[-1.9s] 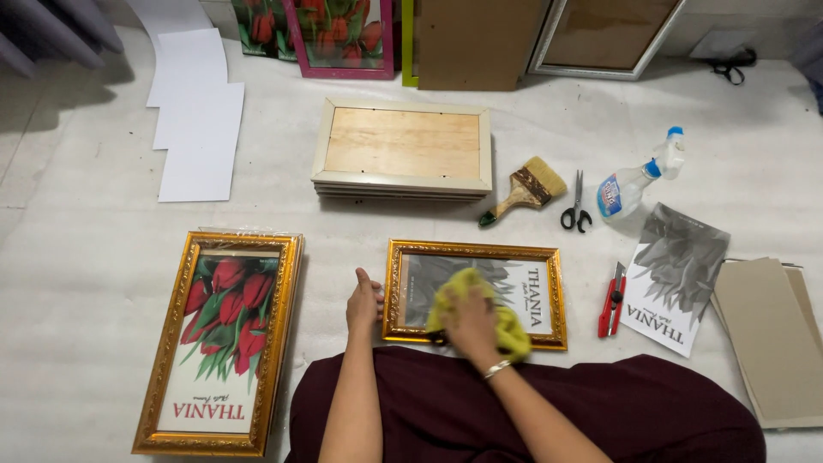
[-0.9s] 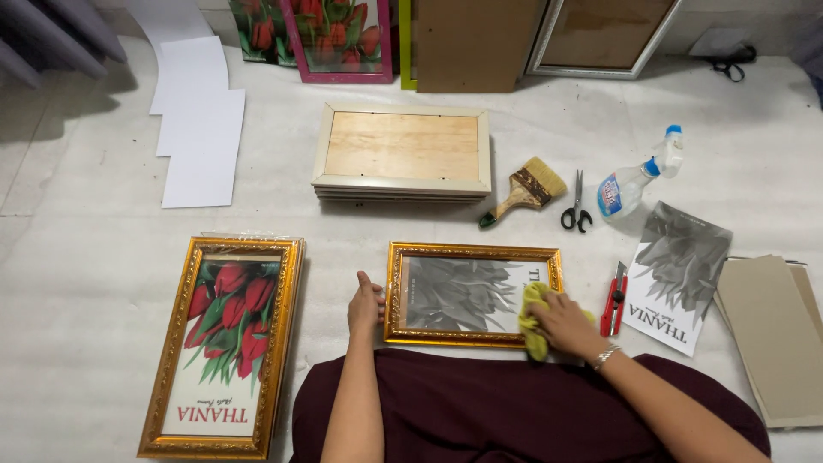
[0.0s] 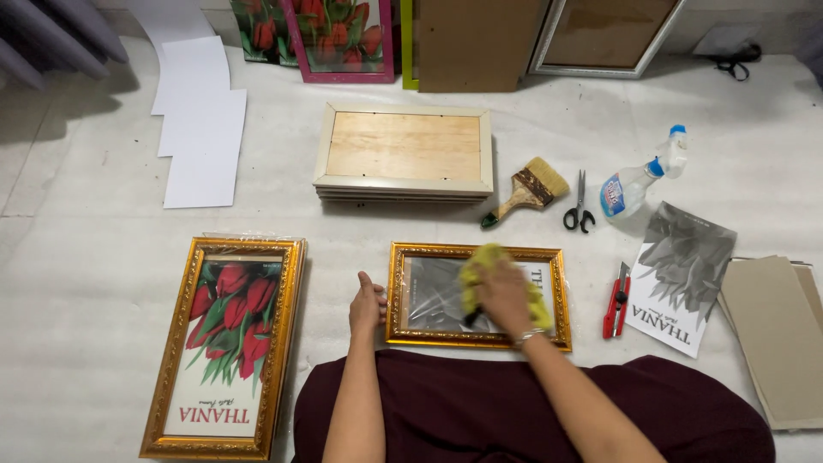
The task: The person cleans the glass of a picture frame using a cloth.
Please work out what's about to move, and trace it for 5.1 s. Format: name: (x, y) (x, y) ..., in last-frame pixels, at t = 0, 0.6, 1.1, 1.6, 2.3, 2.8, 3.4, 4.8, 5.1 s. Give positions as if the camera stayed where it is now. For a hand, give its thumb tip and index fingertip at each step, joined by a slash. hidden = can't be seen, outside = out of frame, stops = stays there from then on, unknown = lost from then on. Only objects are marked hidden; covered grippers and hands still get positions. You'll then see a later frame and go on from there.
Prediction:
yellow cleaning cloth: (502, 289) (437, 284) (487, 276) (543, 286) (533, 272) (497, 320) (465, 313) (432, 264) (428, 276)
right hand: (476, 283)/(471, 261) (402, 289)/(401, 262) (456, 268)/(453, 248) (520, 291)/(519, 266) (505, 263)/(500, 239) (465, 334)/(452, 316) (432, 322)/(427, 303) (403, 266)/(394, 251) (394, 282)/(386, 268)

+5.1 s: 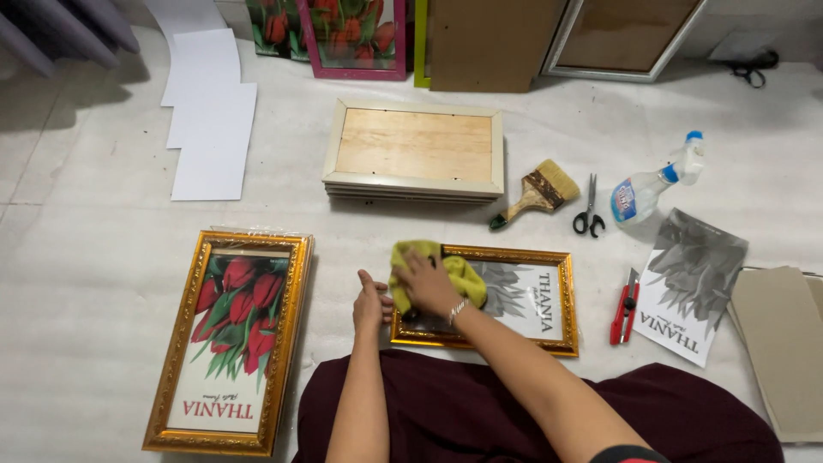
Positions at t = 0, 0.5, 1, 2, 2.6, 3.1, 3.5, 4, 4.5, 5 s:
yellow cleaning cloth: (435, 277) (434, 305) (449, 269) (437, 293) (550, 307) (435, 321) (540, 318) (450, 313) (498, 328) (558, 290)
right hand: (400, 282)/(392, 268) (417, 312)/(392, 302) (417, 263)/(413, 244) (393, 294)/(392, 275) (532, 290)/(538, 272) (396, 326)/(388, 297) (521, 307)/(531, 286) (411, 309)/(418, 281) (467, 335)/(468, 319) (538, 277)/(542, 261)

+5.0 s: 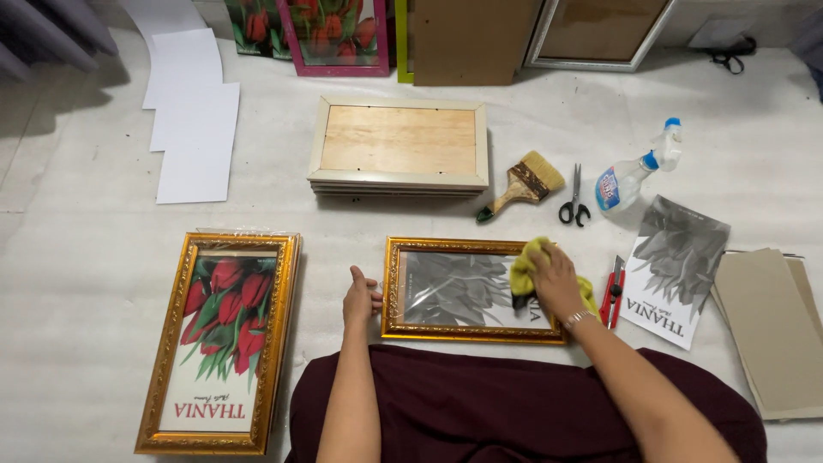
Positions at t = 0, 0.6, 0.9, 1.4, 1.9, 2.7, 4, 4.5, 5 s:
yellow cleaning cloth: (548, 280) (503, 315) (495, 277) (443, 319) (416, 273) (406, 263) (433, 319) (448, 265) (471, 305)
left hand: (351, 267)/(376, 285) (352, 267)/(376, 285) (357, 267)/(374, 284) (474, 321)/(447, 295) (438, 279)/(421, 248) (419, 270)/(419, 243) (458, 344)/(456, 313) (468, 268)/(465, 240) (481, 313)/(495, 290)
right hand: (527, 268)/(531, 253) (466, 320)/(454, 302) (464, 259)/(463, 241) (474, 310)/(471, 279) (531, 288)/(540, 272) (527, 286)/(548, 265) (525, 286)/(545, 264) (530, 285)/(546, 264) (538, 283)/(545, 263)

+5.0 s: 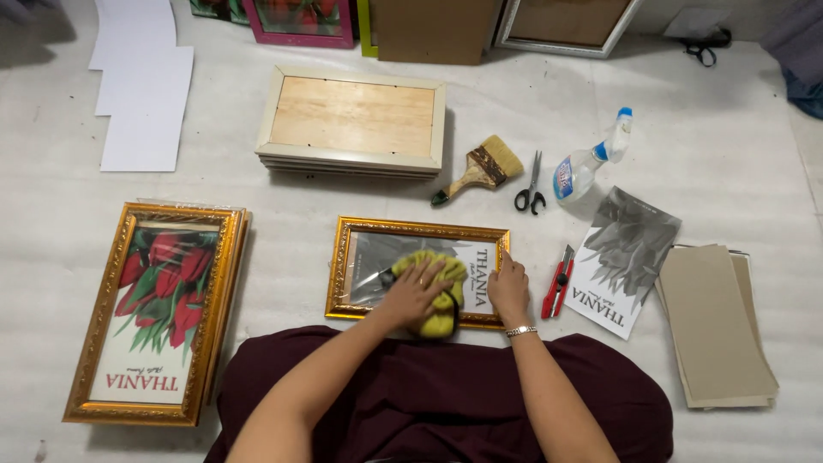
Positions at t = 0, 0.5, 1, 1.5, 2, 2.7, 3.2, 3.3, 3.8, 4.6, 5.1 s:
yellow cleaning cloth: (428, 292) (458, 290) (469, 255) (473, 305) (477, 258) (388, 253) (473, 281) (438, 278) (386, 274) (357, 291) (450, 307)
left hand: (437, 300)/(452, 278) (472, 304)/(482, 278) (486, 258)/(493, 231) (482, 326)/(497, 303) (489, 265)/(505, 244) (406, 252)/(389, 232) (478, 297)/(491, 275) (445, 288)/(462, 269) (399, 287)/(389, 258) (361, 296)/(374, 284) (447, 310)/(474, 296)
right hand: (495, 273)/(504, 253) (519, 249)/(527, 249) (531, 247)/(541, 248) (534, 244)/(542, 243) (534, 246)/(542, 243) (529, 248)/(536, 244) stops

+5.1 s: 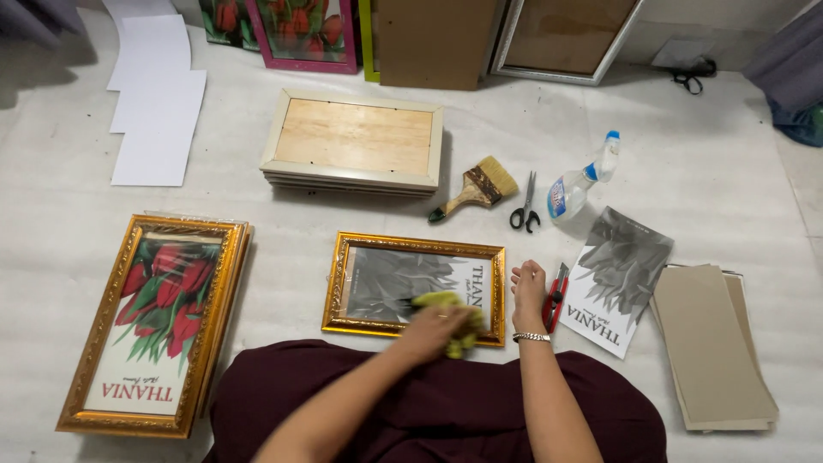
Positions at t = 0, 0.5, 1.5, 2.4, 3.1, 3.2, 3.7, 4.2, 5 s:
yellow cleaning cloth: (447, 322) (414, 305) (457, 287) (434, 256) (487, 307) (479, 314) (343, 266) (462, 276) (353, 307)
left hand: (445, 325)/(471, 311) (415, 320)/(438, 292) (463, 302)/(482, 275) (461, 256)/(447, 227) (499, 327)/(509, 301) (489, 338)/(500, 311) (355, 274)/(349, 245) (505, 305)/(484, 267) (365, 326)/(367, 295)

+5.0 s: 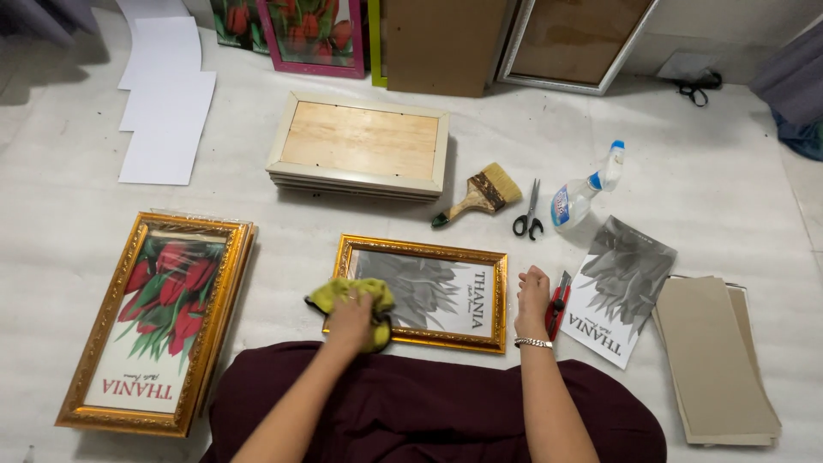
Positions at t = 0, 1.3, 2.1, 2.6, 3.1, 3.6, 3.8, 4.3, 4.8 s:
yellow cleaning cloth: (354, 310) (388, 312) (378, 315) (400, 317) (451, 323) (352, 312) (399, 319) (481, 322) (349, 282)
left hand: (366, 329)/(368, 298) (402, 313)/(393, 292) (385, 326)/(388, 298) (414, 324)/(415, 301) (460, 320)/(467, 310) (373, 313)/(365, 295) (419, 325)/(417, 306) (492, 343)/(502, 319) (368, 288)/(351, 265)

